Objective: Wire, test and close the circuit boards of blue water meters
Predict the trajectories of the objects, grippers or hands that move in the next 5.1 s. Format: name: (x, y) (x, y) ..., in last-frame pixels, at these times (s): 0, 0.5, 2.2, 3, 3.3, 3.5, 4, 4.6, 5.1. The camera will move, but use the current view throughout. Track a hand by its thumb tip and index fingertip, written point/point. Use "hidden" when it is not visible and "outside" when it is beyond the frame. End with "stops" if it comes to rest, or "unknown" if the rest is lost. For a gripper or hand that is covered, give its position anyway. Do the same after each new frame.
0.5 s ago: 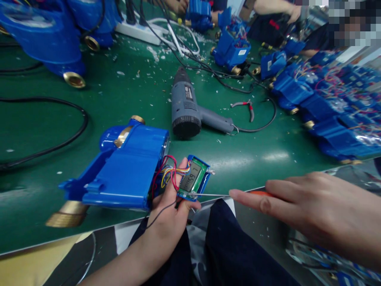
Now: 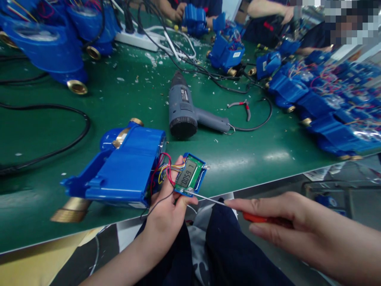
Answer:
orange-handled screwdriver: (237, 209) (236, 210) hidden (225, 200) (223, 207) (220, 208) (228, 202) (218, 208) (217, 205)
left hand: (191, 190)/(183, 162) (192, 192)/(185, 166) (187, 193)/(182, 171) (187, 191)/(175, 164) (190, 191)/(177, 159) (190, 191)/(178, 159) (191, 191)/(168, 161) (189, 189)/(169, 165) (192, 188)/(172, 158)

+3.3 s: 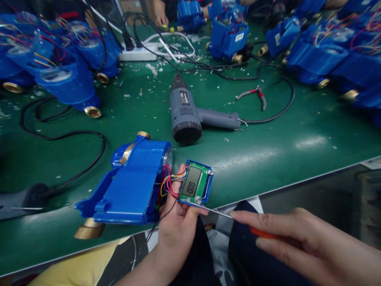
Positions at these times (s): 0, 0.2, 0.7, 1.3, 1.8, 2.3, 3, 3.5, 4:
orange-handled screwdriver: (238, 221) (236, 220) (241, 218) (234, 219) (233, 216) (232, 213) (229, 213) (232, 219) (231, 220)
left hand: (202, 200)/(184, 167) (202, 200)/(185, 166) (203, 200)/(176, 169) (201, 198)/(177, 173) (204, 197)/(179, 167) (202, 198)/(177, 172) (200, 197)/(180, 174) (207, 196)/(177, 171) (208, 195)/(178, 171)
right hand: (255, 238)/(223, 218) (258, 238)/(226, 215) (260, 235)/(233, 214) (263, 238)/(233, 216) unknown

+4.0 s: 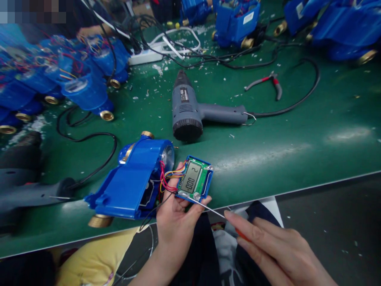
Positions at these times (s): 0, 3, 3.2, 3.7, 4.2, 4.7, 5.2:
orange-handled screwdriver: (230, 222) (231, 215) (230, 216) stops
right hand: (249, 234)/(225, 214) (257, 233)/(226, 206) (253, 234)/(224, 208) (252, 232)/(228, 211) (253, 232)/(228, 212) stops

